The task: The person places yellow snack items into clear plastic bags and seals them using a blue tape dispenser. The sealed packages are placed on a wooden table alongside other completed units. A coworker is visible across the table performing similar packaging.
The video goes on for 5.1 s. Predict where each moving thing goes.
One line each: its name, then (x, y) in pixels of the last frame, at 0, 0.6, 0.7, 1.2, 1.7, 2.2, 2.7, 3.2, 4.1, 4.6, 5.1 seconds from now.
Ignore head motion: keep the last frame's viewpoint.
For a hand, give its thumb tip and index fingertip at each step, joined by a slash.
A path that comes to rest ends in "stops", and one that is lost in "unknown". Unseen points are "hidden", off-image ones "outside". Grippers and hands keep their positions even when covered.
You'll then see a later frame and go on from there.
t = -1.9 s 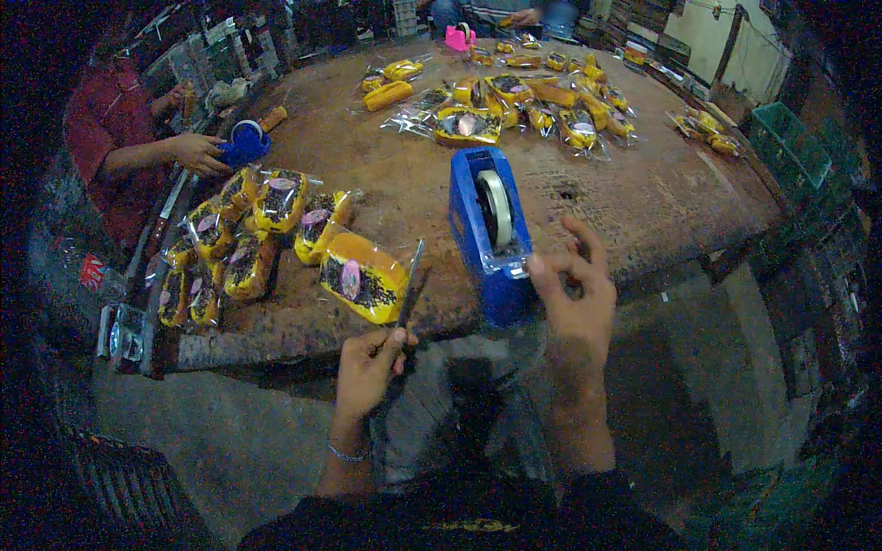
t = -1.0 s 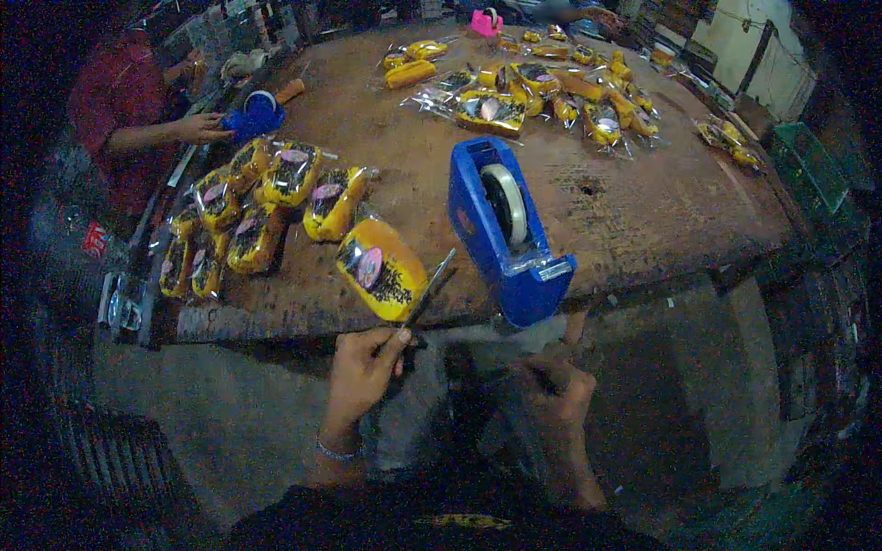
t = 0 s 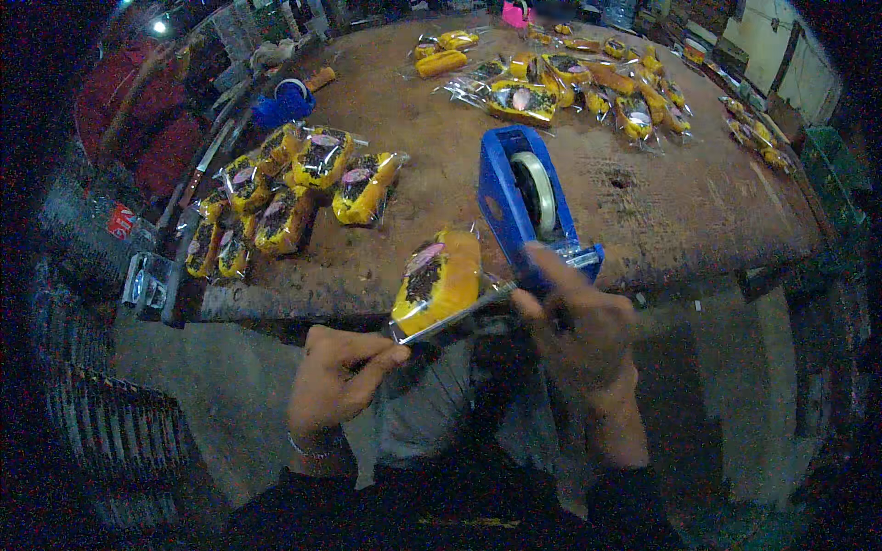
bagged yellow sprinkle bun: (437, 284) (418, 271) (418, 272) (440, 280) (434, 302) (390, 256) (403, 383) (395, 219) (434, 163) stops
bagged yellow sprinkle bun: (522, 101) (522, 101) (522, 101) (522, 101) (522, 101) (522, 101) (522, 101) (522, 101) (522, 101) (495, 105) (389, 119)
thin metal rod tool: (452, 318) (452, 310) (453, 310) (470, 315) (444, 344) (383, 287) (484, 366) (655, 321) hidden hidden hidden
bagged yellow sprinkle bun: (634, 117) (634, 117) (634, 117) (634, 117) (634, 117) (634, 117) (634, 117) (634, 117) (634, 117) (611, 118) (547, 146)
bagged golden bun: (612, 80) (612, 80) (612, 80) (612, 80) (612, 80) (612, 80) (612, 80) (612, 80) (612, 80) (562, 74) (450, 90)
bagged yellow sprinkle bun: hidden hidden hidden hidden hidden hidden hidden hidden hidden (601, 74) (541, 75)
bagged yellow sprinkle bun: (566, 69) (566, 69) (566, 69) (566, 69) (566, 69) (566, 69) (566, 69) (566, 69) (566, 69) (516, 61) (439, 67)
left hand: (404, 352)/(395, 357) (414, 337)/(407, 341) (412, 339)/(406, 342) (423, 348)/(414, 352) (401, 370)/(389, 378) (429, 345)/(416, 330) (406, 419)/(397, 358) (381, 185)/(397, 180) (469, 274)/(458, 265) (466, 279)/(464, 269) (466, 267)/(459, 262)
right hand: (524, 303)/(529, 259) (572, 276)/(583, 281) (567, 290)/(580, 305) (502, 345)/(516, 328) (473, 343)/(449, 313) (427, 368)/(422, 331) (545, 360)/(544, 344) (651, 356)/(656, 340) (716, 173)/(716, 168) (637, 119)/(636, 112) (609, 142)/(594, 125)

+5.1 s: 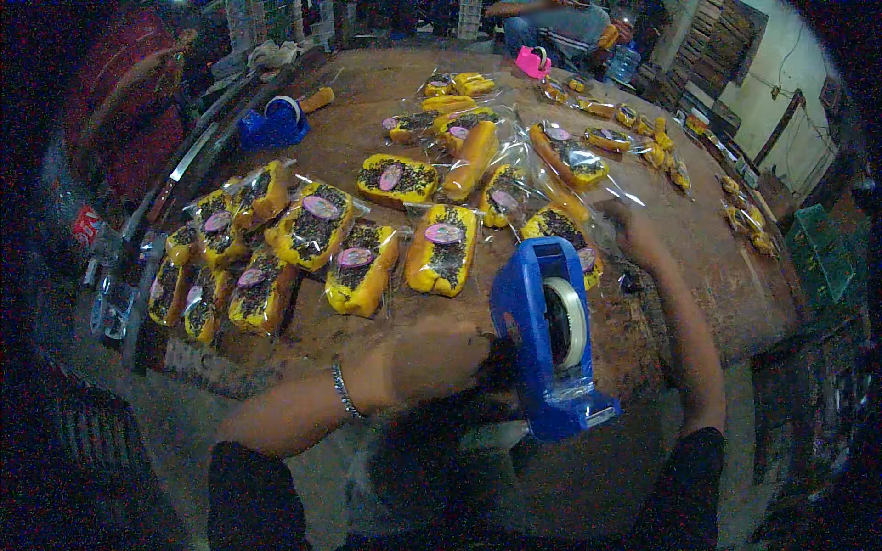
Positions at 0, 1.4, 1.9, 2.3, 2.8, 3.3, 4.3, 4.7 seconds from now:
bagged yellow sprinkle bun: hidden (615, 537) (506, 550) (480, 512) (480, 509) (464, 492) (446, 498) (424, 495)
thin metal rod tool: hidden (727, 465) (694, 475) (670, 480) (646, 485) (637, 479) (561, 428) (552, 429)
bagged yellow sprinkle bun: (565, 242) (591, 274) stops
bagged yellow sprinkle bun: (568, 154) (585, 206) stops
left hand: (466, 370)/(458, 362) (520, 369)/(493, 344) (509, 530)/(542, 523) (483, 468)/(516, 461) (473, 497)/(487, 464) (439, 480)/(440, 467) (419, 487)/(428, 466) (411, 454)/(424, 438)
right hand: (617, 230)/(604, 210) (676, 463)/(673, 447) (581, 458)/(580, 447) (574, 484)/(565, 471) (543, 468)/(539, 457) (533, 464)/(533, 457) (496, 475)/(501, 465) (501, 478)/(503, 469)

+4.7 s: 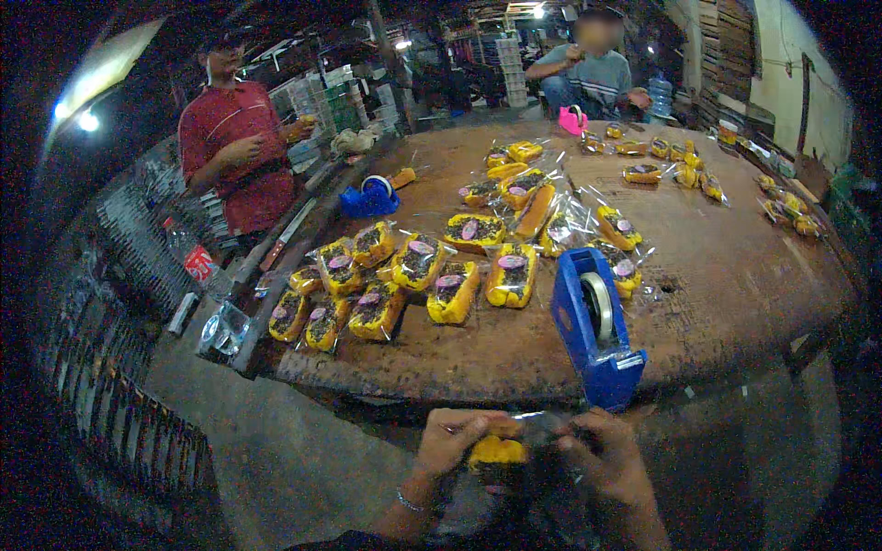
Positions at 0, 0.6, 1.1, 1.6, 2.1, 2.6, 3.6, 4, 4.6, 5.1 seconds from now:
bagged yellow sprinkle bun: (496, 464) (497, 457) (473, 466) (451, 469) (470, 467) (489, 483) (474, 468) (493, 463) (463, 472) (480, 463)
thin metal rod tool: (607, 403) (603, 415) (570, 414) (535, 414) (572, 418) (545, 436) (506, 394) (528, 398) (484, 388) (504, 375)
left hand: (488, 424)/(501, 419) (488, 387)/(502, 387) (460, 401)/(474, 400) (433, 404)/(446, 401) (457, 395)/(473, 396) (503, 431)/(510, 433) (473, 396)/(485, 398) (495, 393)/(508, 401) (440, 382)/(475, 394) (454, 375)/(493, 387)
right hand: (563, 444)/(566, 439) (654, 427)/(664, 444) (626, 426)/(634, 437) (596, 419)/(604, 425) (627, 427)/(637, 440) (598, 449)/(618, 442) (568, 406)/(591, 401) (589, 415)/(610, 409) (560, 394)/(562, 382) (573, 375)/(577, 363)

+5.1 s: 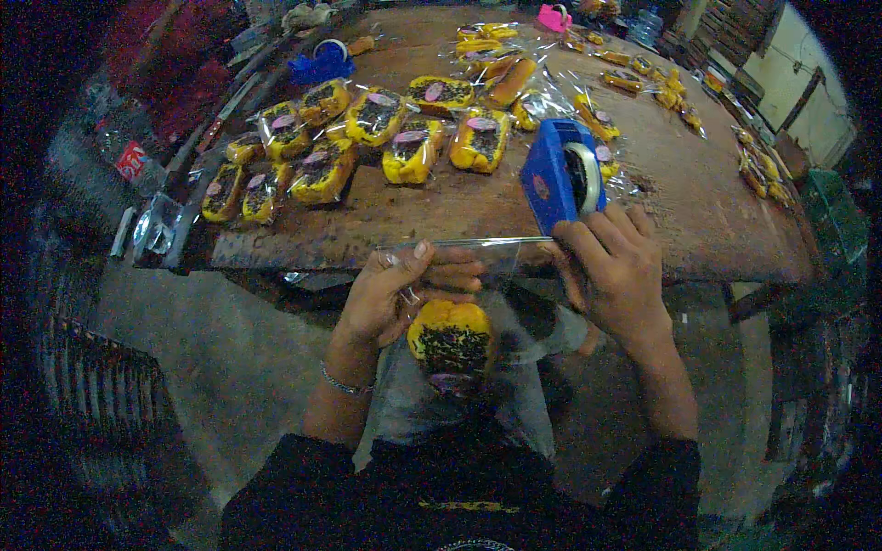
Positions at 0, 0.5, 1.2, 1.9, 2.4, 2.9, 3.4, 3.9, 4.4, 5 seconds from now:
bagged yellow sprinkle bun: (451, 346) (448, 297) (461, 10) (498, 103) (376, 232) (444, 235) (461, 240) (446, 252) (462, 252) (485, 260)
thin metal rod tool: (480, 241) (493, 204) (454, 113) (505, 124) (444, 247) (481, 256) (502, 261) (489, 273) (498, 278) (511, 283)
large blue tape dispenser: (566, 186) (566, 186) (566, 186) (566, 186) (566, 186) (574, 201) (581, 203) (565, 184) (555, 167) (556, 165)
left hand: (420, 240)/(461, 257) (420, 181)/(453, 199) (324, 203)/(331, 204) (500, 252)/(519, 226) (449, 256)/(470, 260) (461, 295)/(468, 308) (475, 298)/(482, 306) (460, 315)/(467, 320) (468, 316)/(476, 322) (452, 318)/(446, 324)
right hand: (558, 248)/(565, 234) (569, 223)/(583, 217) (502, 154)/(507, 147) (553, 192)/(548, 202) (471, 308)/(465, 300) (603, 213)/(587, 227) (612, 268)/(615, 288) (573, 232)/(575, 245) (578, 214)/(579, 220) (492, 302)/(517, 279)

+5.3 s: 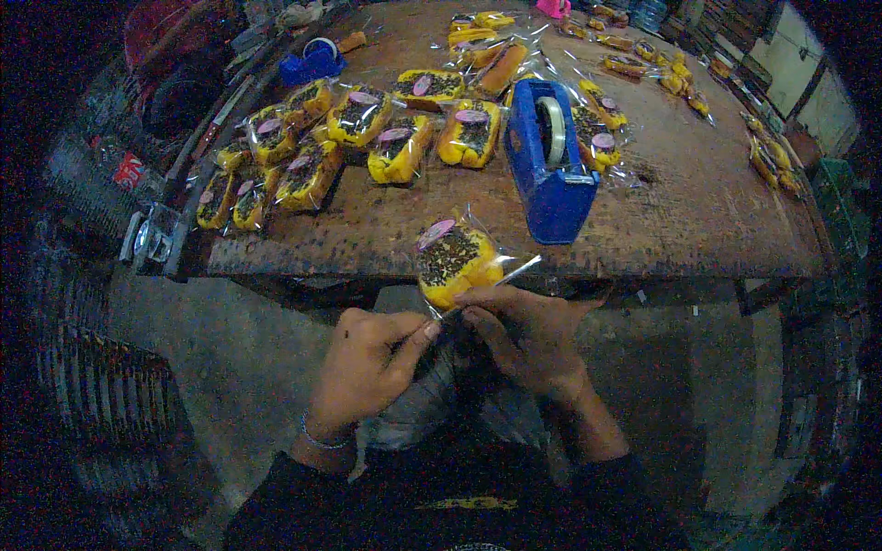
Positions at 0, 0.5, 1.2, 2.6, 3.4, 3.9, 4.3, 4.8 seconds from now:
bagged yellow sprinkle bun: (458, 262) (457, 260) (441, 259) (433, 230) (508, 337) (370, 306) (310, 87) (361, 111)
thin metal rod tool: (489, 288) (477, 290) (465, 287) (446, 244) (572, 328) (548, 287) (716, 203) (645, 169)
left hand: (435, 327)/(419, 342) (426, 322)/(419, 325) (416, 322)/(411, 326) (469, 320)/(465, 298) (503, 377)/(504, 300) (380, 345)/(360, 273) (310, 102)/(272, 96) (402, 36)/(374, 12)
right hand: (469, 313)/(467, 297) (605, 168)/(611, 157) (567, 249)/(568, 251) (474, 336)/(472, 310) (604, 301)/(611, 290) (608, 288)/(612, 281) (672, 240)/(683, 239) (635, 223)/(651, 218)

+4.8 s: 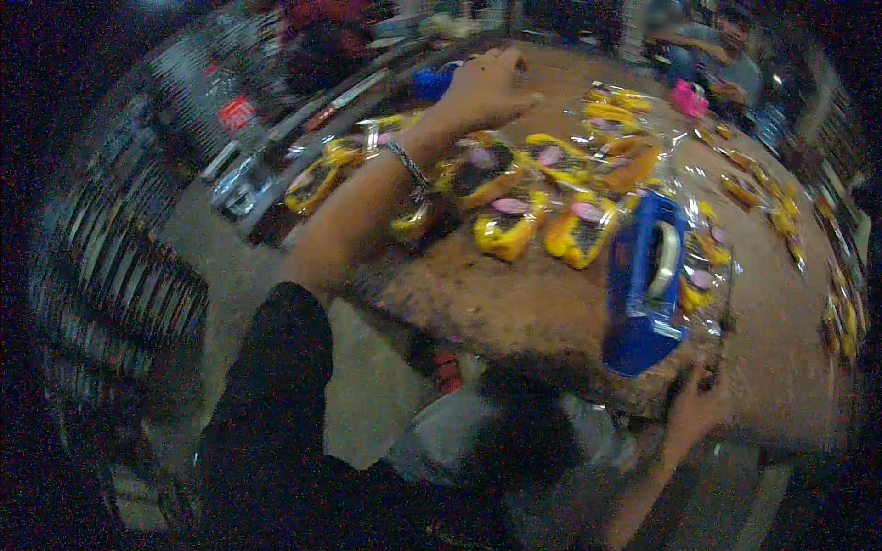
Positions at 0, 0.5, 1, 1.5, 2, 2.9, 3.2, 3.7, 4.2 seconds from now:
bagged yellow sprinkle bun: (555, 160) (547, 154) (535, 76) (436, 508) (412, 452) (403, 459) (395, 473) (385, 446) (338, 470)
left hand: (539, 100)/(517, 63) (503, 121)/(505, 107) (543, 12)/(550, 3) (454, 322)/(459, 286) (400, 432)/(426, 415) (400, 408)/(432, 393) (363, 451)/(378, 415) (363, 425)/(366, 416) (325, 429)/(322, 382)
right hand: (696, 362)/(713, 359) (697, 358)/(712, 360) (701, 342)/(719, 335) (479, 399)/(522, 347) (430, 435)/(466, 381) (441, 402)/(462, 383) (477, 408)/(484, 378) (473, 417)/(475, 387) (394, 445)/(418, 410)

